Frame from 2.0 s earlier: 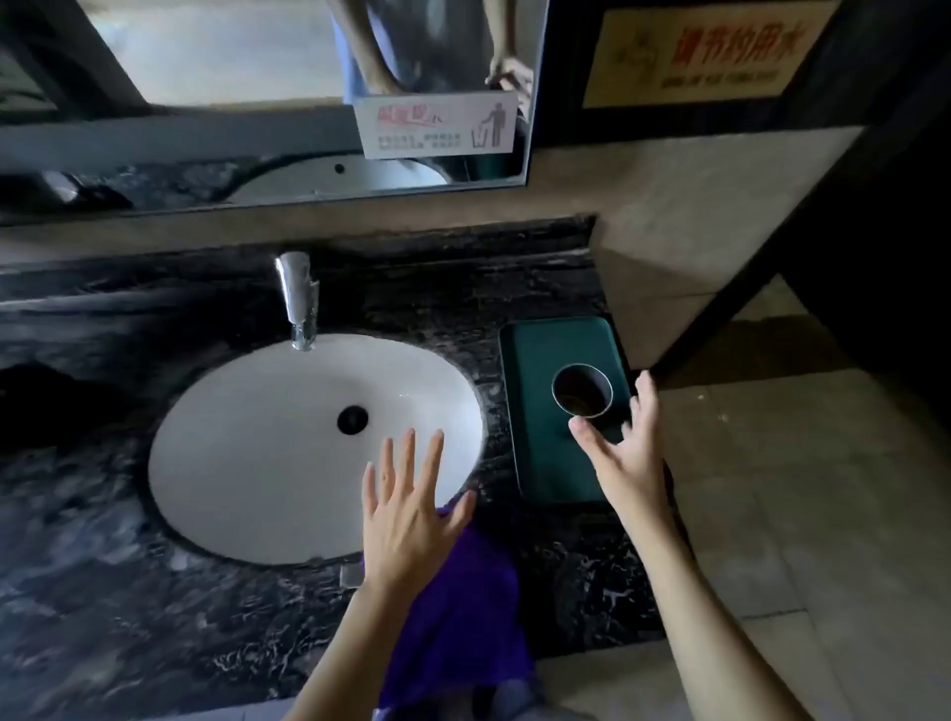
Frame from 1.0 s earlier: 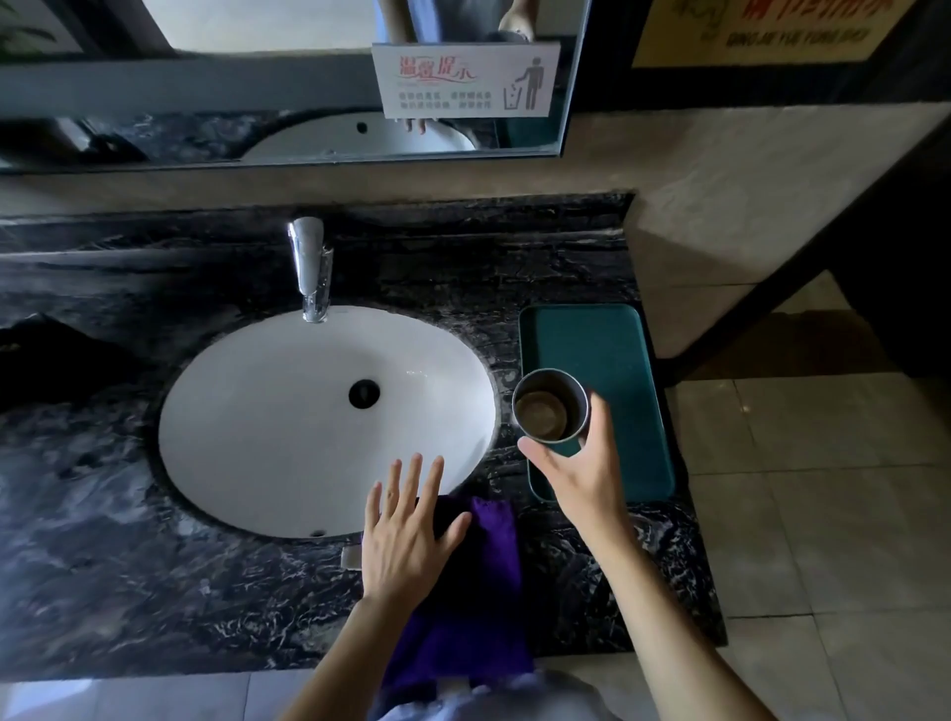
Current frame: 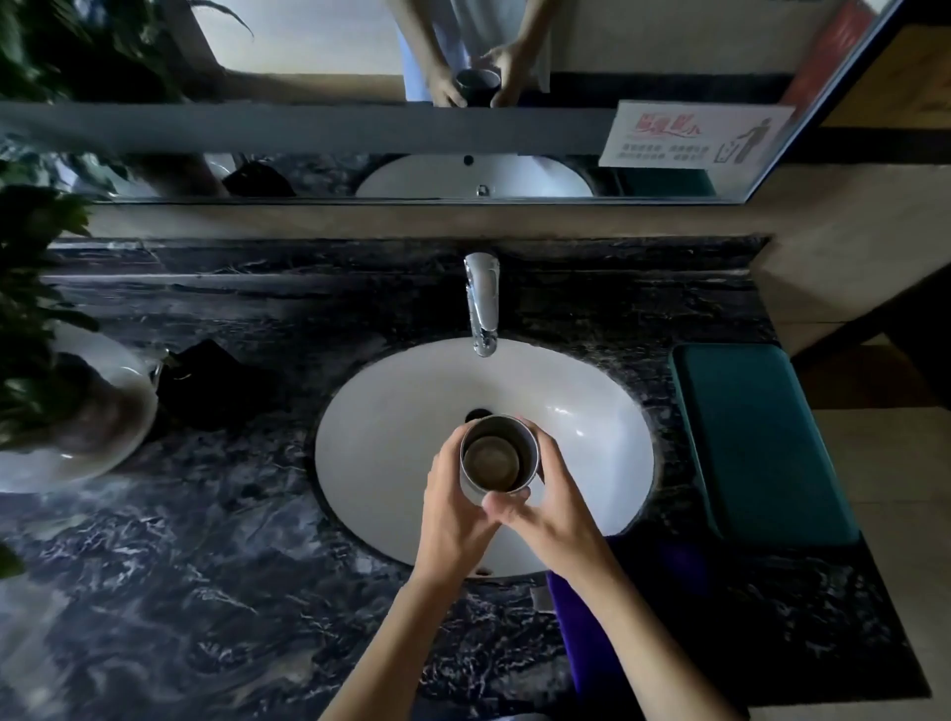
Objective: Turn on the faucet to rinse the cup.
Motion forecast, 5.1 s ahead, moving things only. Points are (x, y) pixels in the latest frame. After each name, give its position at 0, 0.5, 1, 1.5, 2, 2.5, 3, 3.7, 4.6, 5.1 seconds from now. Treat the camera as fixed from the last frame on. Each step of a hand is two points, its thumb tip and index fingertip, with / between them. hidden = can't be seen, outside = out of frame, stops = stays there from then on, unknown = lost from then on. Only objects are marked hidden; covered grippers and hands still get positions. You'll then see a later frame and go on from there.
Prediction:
dark green metal cup: (498, 456) (450, 419) (448, 398) (452, 398) (449, 398) (459, 379) (475, 382) stops
left hand: (531, 483)/(492, 422) (476, 442)/(441, 392) (475, 428)/(441, 379) (473, 425)/(443, 379) (470, 423)/(441, 375) (481, 402)/(459, 361) (495, 405)/(474, 366) (492, 374)/(485, 369) (484, 361)/(494, 375) (467, 352)/(496, 366)
right hand: (480, 488)/(508, 422) (498, 306)/(490, 319) (487, 313)/(487, 338) (490, 302)/(491, 327) (488, 287)/(487, 311) (516, 392)/(505, 387) (523, 403)/(514, 397) (492, 371)/(484, 364) (501, 363)/(486, 384) (500, 355)/(488, 375)

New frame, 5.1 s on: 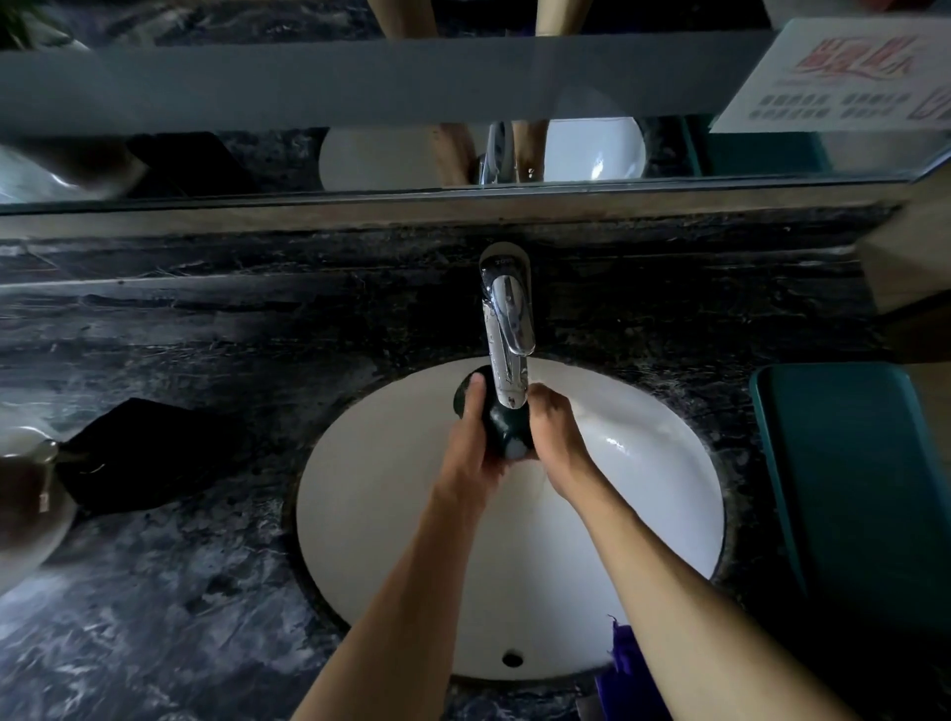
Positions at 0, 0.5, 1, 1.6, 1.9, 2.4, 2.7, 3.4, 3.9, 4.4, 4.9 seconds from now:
dark green metal cup: (496, 415) (496, 418) (492, 416) (487, 423) (478, 417) (477, 422) (473, 431) (483, 430) (484, 435) (500, 425) (506, 432)
left hand: (483, 379)/(520, 392) (483, 377)/(520, 400) (501, 379)/(515, 406) (472, 395)/(510, 404) (481, 394)/(507, 419) (472, 389)/(506, 409) (475, 396)/(510, 407) (475, 397)/(521, 406) (468, 402)/(513, 410) (512, 396)/(522, 426) (515, 393)/(529, 427)
right hand: (528, 390)/(512, 412) (519, 392)/(501, 415) (511, 392)/(511, 412) (493, 398)/(504, 393) (478, 399)/(495, 401) (491, 384)/(488, 409) (480, 399)/(490, 406) (500, 389)/(504, 390) (492, 406)/(491, 398) (516, 397)/(508, 410) (539, 420)/(523, 441)

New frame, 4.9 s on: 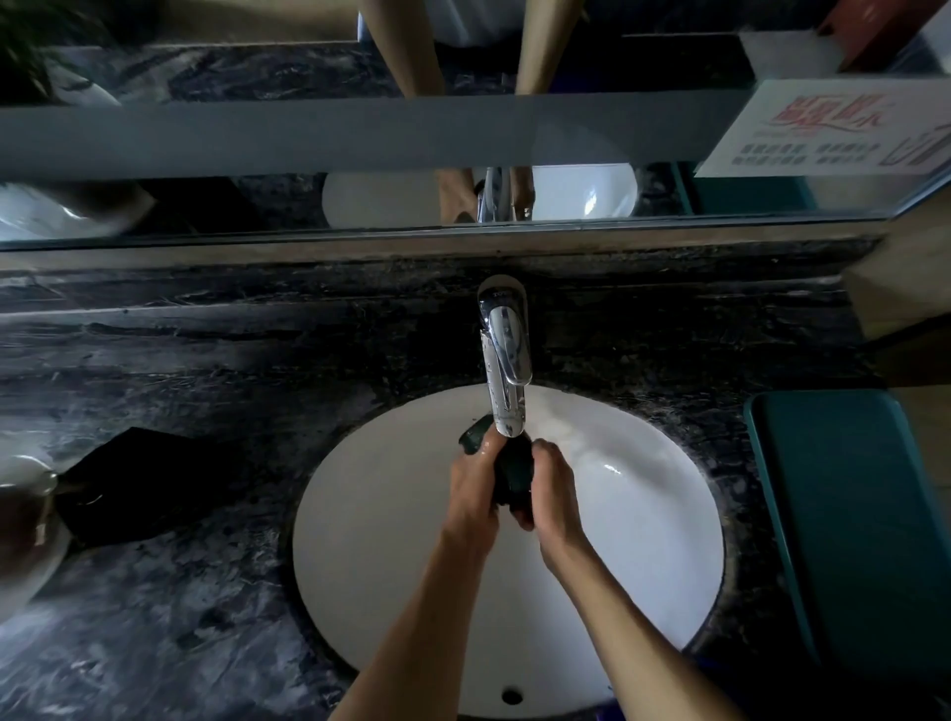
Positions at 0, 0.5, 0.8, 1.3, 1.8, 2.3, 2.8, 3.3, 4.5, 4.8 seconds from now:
dark green metal cup: (504, 459) (489, 438) (494, 448) (500, 442) (496, 447) (500, 446) (507, 448) (502, 453) (496, 453) (500, 469)
left hand: (512, 421)/(526, 454) (526, 460)/(499, 423) (530, 478)/(497, 426) (493, 460)/(486, 424) (476, 457)/(475, 438) (495, 475)/(481, 439) (501, 497)/(491, 436) (517, 495)/(498, 434) (494, 418)/(514, 442) (497, 430)/(515, 448)
right hand: (536, 448)/(521, 469) (524, 438)/(502, 441) (510, 457)/(499, 433) (515, 450)/(506, 427) (512, 455)/(508, 430) (514, 455)/(509, 431) (516, 460)/(514, 432) (516, 464)/(511, 437) (498, 439)/(506, 438) (530, 452)/(510, 469)

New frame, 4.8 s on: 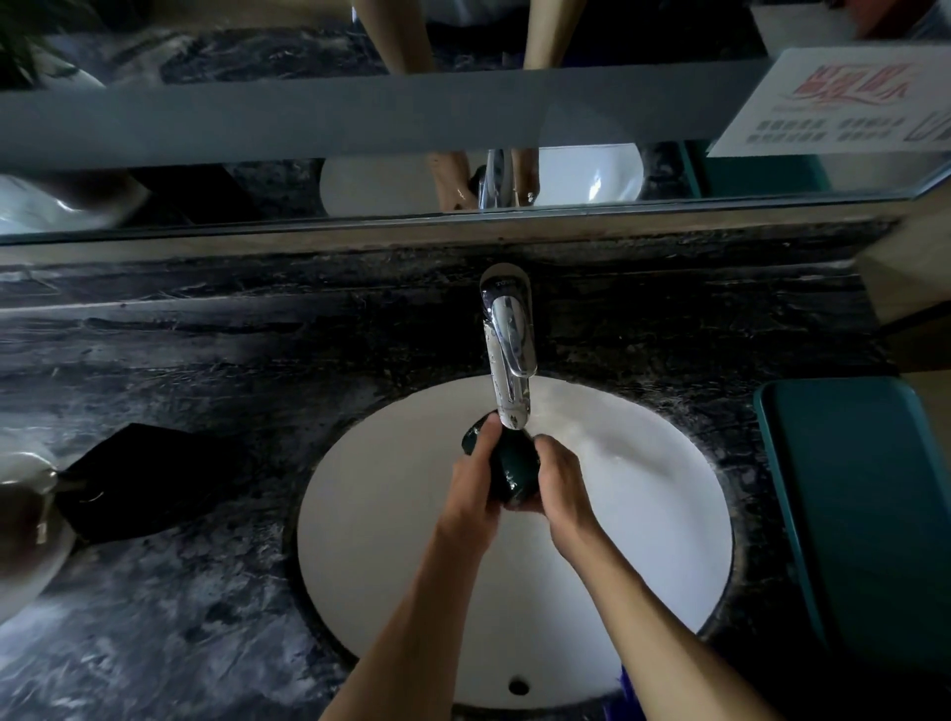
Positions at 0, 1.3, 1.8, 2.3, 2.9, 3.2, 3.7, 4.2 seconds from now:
dark green metal cup: (505, 461) (493, 451) (479, 423) (506, 431) (500, 433) (495, 435) (504, 439) (505, 445)
left hand: (502, 422)/(520, 440) (492, 415)/(509, 433) (517, 449)/(484, 411) (540, 463)/(505, 412) (534, 467)/(499, 416) (531, 467)/(495, 420) (538, 466)/(502, 417) (529, 478)/(505, 429)
right hand: (535, 444)/(515, 461) (523, 431)/(496, 451) (550, 458)/(536, 457) (546, 456)/(530, 450) (550, 457)/(536, 453) (542, 455)/(533, 453) (543, 453)/(530, 452) (536, 452)/(522, 449)

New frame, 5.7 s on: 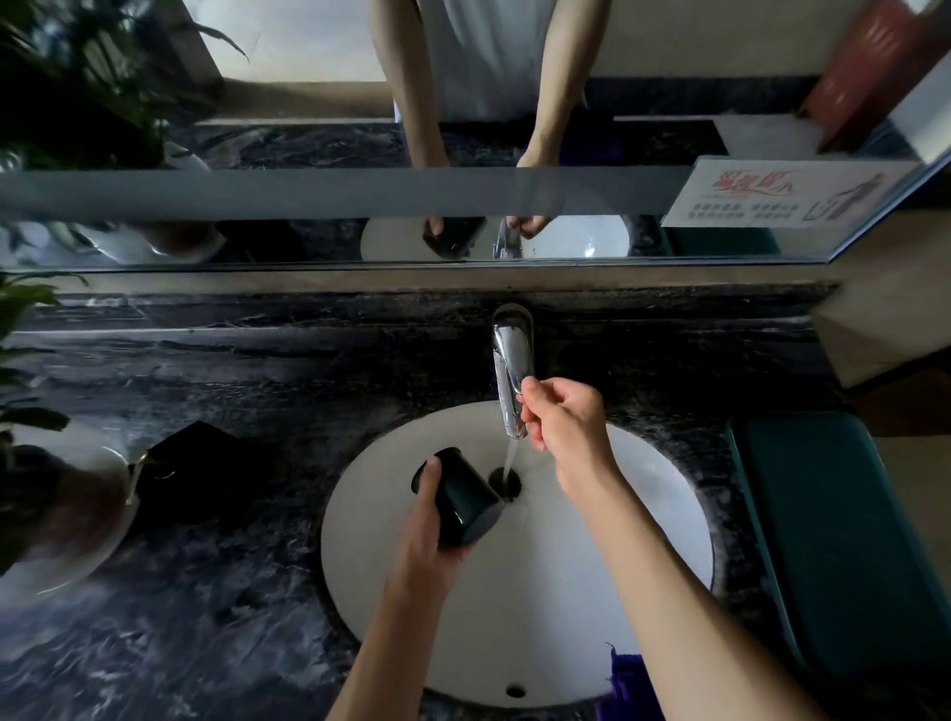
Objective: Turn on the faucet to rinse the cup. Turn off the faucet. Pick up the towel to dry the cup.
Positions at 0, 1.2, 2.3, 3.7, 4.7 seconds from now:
dark green metal cup: (459, 497) (497, 606) (577, 664) (553, 568) (566, 575)
purple towel: (633, 690) outside (675, 691) (606, 552) (608, 560)
left hand: (445, 459)/(461, 469) (492, 570)/(488, 568) (612, 633)/(579, 591) (556, 504)/(561, 520) (565, 517)/(586, 534)
right hand: (526, 384)/(521, 407) outside/(645, 717) (745, 631)/(639, 592) (634, 478)/(589, 492) (631, 478)/(564, 493)

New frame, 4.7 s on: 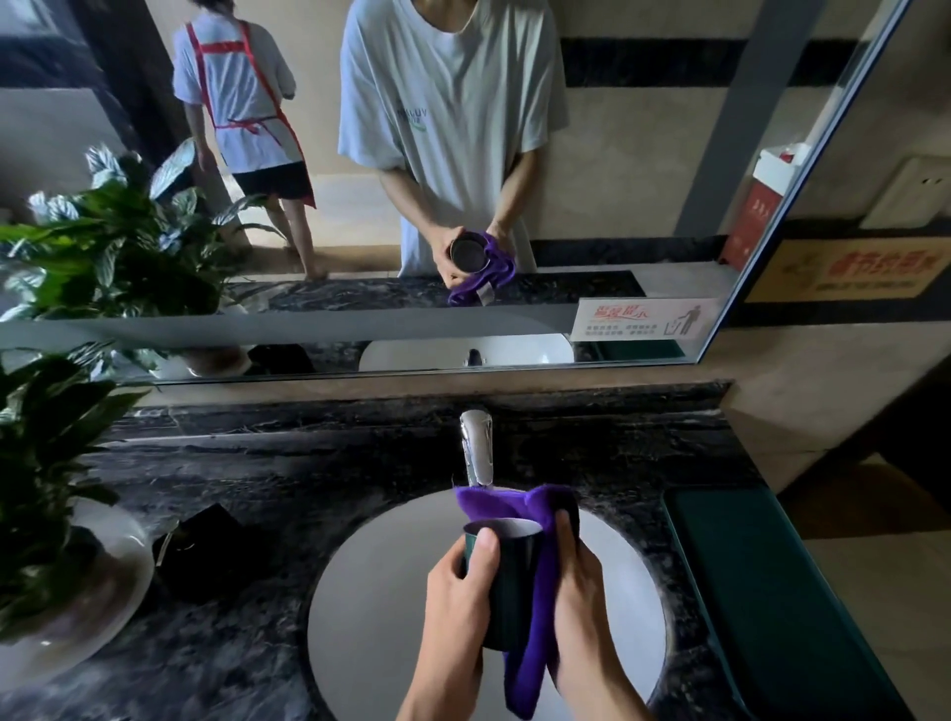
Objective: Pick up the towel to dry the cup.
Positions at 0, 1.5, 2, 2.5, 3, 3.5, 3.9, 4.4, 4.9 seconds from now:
dark green metal cup: (504, 580) (496, 580) (494, 572) (509, 567) (518, 559) (526, 561) (518, 534) (517, 534) (524, 527)
purple towel: (538, 572) (528, 582) (529, 579) (546, 565) (548, 581) (540, 615) (494, 559) (490, 544) (479, 509)
left hand: (497, 526)/(522, 555) (459, 525)/(518, 565) (481, 522)/(520, 534) (492, 529)/(514, 510) (486, 514)/(473, 523) (491, 510)/(532, 550) (496, 501)/(475, 462) (474, 499)/(473, 458) (489, 503)/(473, 459)
right hand: (552, 510)/(508, 529) (521, 517)/(511, 503) (517, 520)/(499, 514) (543, 497)/(506, 512) (518, 551)/(528, 504) (532, 537)/(523, 509) (529, 508)/(541, 454) (538, 507)/(535, 468) (505, 532)/(539, 463)

